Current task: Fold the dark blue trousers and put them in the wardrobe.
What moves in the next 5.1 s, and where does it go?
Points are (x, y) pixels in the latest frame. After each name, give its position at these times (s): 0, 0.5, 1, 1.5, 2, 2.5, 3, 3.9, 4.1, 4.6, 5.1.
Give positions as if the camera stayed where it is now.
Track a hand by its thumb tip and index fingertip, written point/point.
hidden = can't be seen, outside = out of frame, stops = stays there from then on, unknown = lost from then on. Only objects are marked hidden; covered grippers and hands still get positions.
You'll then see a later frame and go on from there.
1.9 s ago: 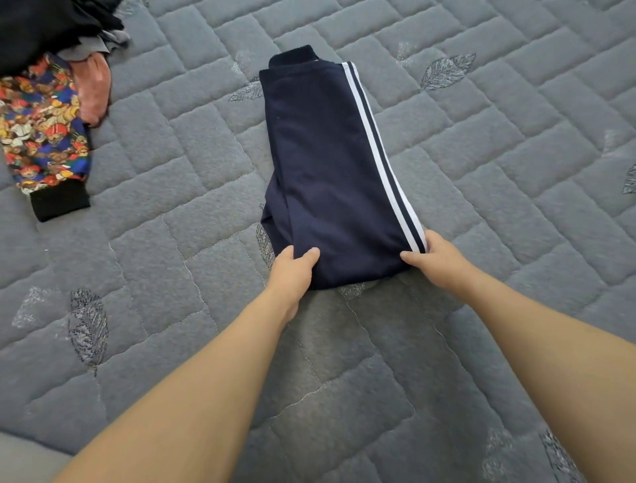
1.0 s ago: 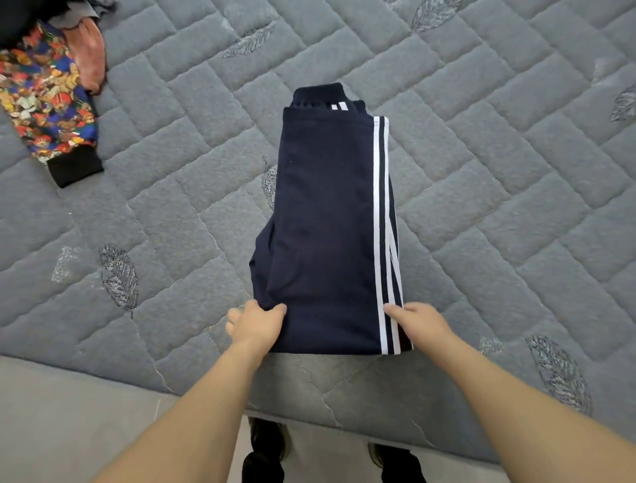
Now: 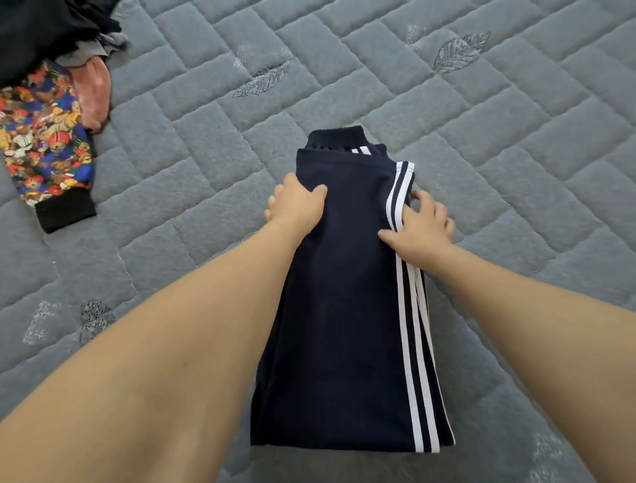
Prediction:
dark blue trousers with white stripes: (348, 294) (342, 278) (339, 275) (347, 194) (338, 195) (330, 196) (326, 189) (337, 194) (304, 215) outside hidden
left hand: (319, 185)/(299, 183) (300, 183)/(291, 193) (301, 367)/(297, 373) (239, 152)/(269, 187) (277, 159)/(279, 162) (281, 140)/(282, 172) (292, 222)/(274, 222) (311, 172)/(312, 186) (267, 200)/(270, 212) outside unknown
right hand: (380, 229)/(388, 208) (375, 179)/(417, 164) (384, 363)/(389, 364) (454, 124)/(429, 143) (392, 139)/(413, 147) (376, 141)/(391, 161) (379, 142)/(392, 160) (366, 136)/(389, 158) (320, 149)/(332, 160) outside unknown

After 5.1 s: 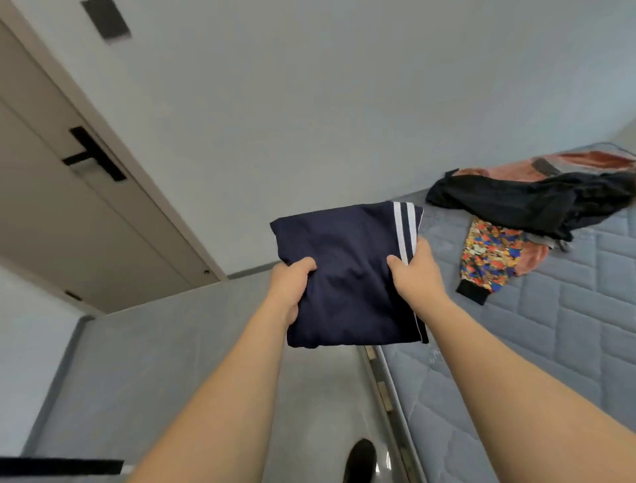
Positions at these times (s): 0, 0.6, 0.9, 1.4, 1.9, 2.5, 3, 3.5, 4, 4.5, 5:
dark blue trousers with white stripes: (350, 276) outside hidden hidden hidden hidden hidden hidden hidden hidden hidden
left hand: (317, 266)/(316, 264) outside unknown
right hand: (392, 255)/(402, 240) outside unknown

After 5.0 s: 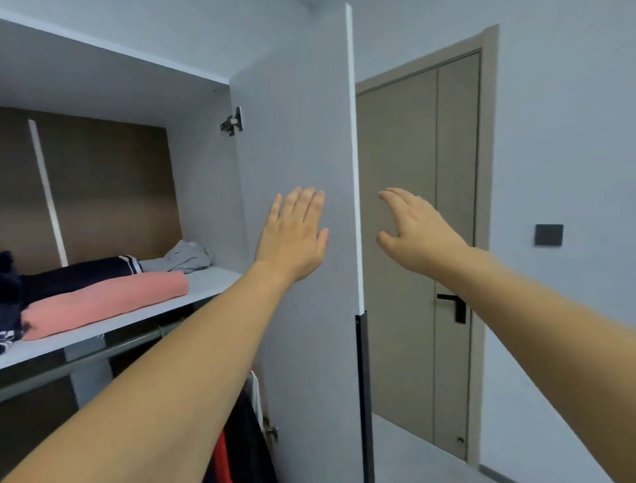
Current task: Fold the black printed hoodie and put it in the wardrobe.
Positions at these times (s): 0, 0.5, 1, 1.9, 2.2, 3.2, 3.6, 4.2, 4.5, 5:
left hand: (323, 227)/(315, 190) outside outside outside outside outside outside unknown
right hand: (383, 228)/(382, 191) outside outside unknown

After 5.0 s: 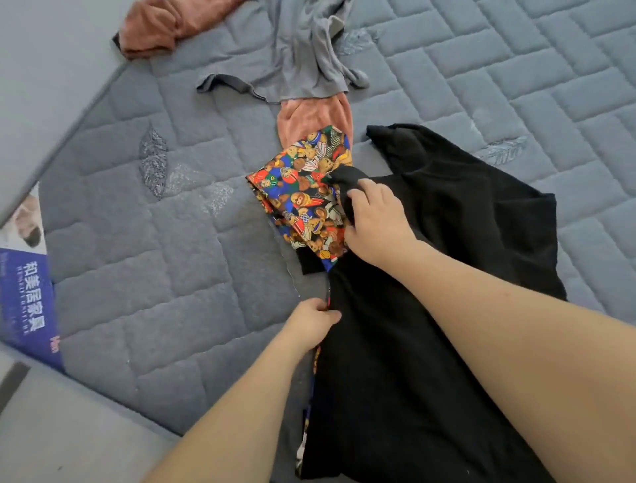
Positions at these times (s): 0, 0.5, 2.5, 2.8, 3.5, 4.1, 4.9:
black sweatshirt with teddy bear print: (422, 319) (372, 299) outside outside outside outside outside
left hand: (337, 311)/(335, 311) (299, 314)/(303, 317) (603, 397)/(623, 399) (579, 439)/(590, 451) (487, 477)/(494, 472) (521, 373)/(507, 377) (420, 188)/(416, 180)
right hand: (347, 222)/(350, 191) (303, 210)/(305, 198) outside outside outside outside (523, 285)/(525, 253)

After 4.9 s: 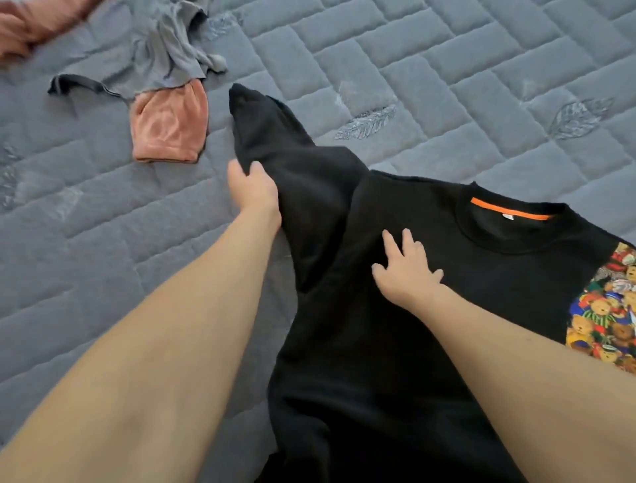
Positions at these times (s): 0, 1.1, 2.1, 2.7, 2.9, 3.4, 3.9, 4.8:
black sweatshirt with teddy bear print: (452, 354) (482, 336) (392, 303) (398, 302) (422, 327) (478, 362) (508, 335) outside
left hand: (248, 171)/(247, 163) (461, 185)/(473, 175) (169, 167)/(169, 186) (127, 176)/(117, 173) (254, 120)/(246, 106) (516, 271)/(513, 241) outside outside
right hand: (377, 264)/(385, 230) (582, 227)/(584, 216) (288, 206)/(300, 186) (306, 190)/(300, 183) (441, 184)/(429, 181) (607, 308)/(607, 309) outside outside

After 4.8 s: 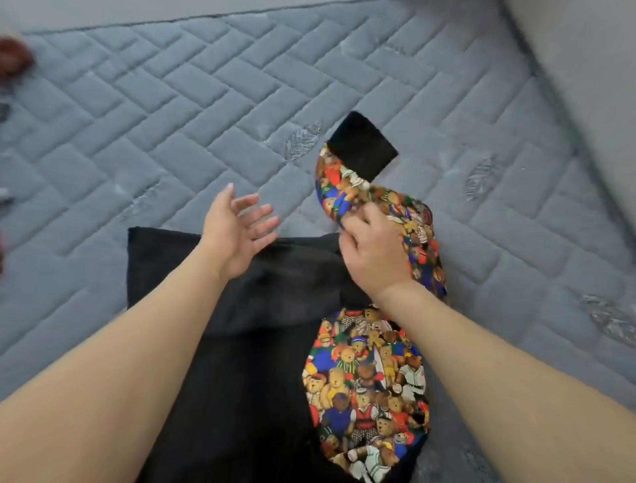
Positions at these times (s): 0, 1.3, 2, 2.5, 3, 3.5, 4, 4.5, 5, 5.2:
black sweatshirt with teddy bear print: (283, 349) (241, 384) (229, 415) (253, 343) (278, 303) (253, 290) (212, 331) outside outside outside
left hand: (235, 188)/(262, 202) (235, 462)/(234, 432) outside (156, 300)/(158, 294) (164, 257)/(132, 261) (131, 260)/(110, 279) (143, 331)/(151, 332) outside outside outside
right hand: (344, 229)/(343, 226) outside/(293, 449) outside/(341, 468) (363, 286)/(356, 277) (355, 243)/(389, 253) (306, 208)/(320, 178) (146, 276)/(157, 265) outside outside (117, 356)/(102, 357)

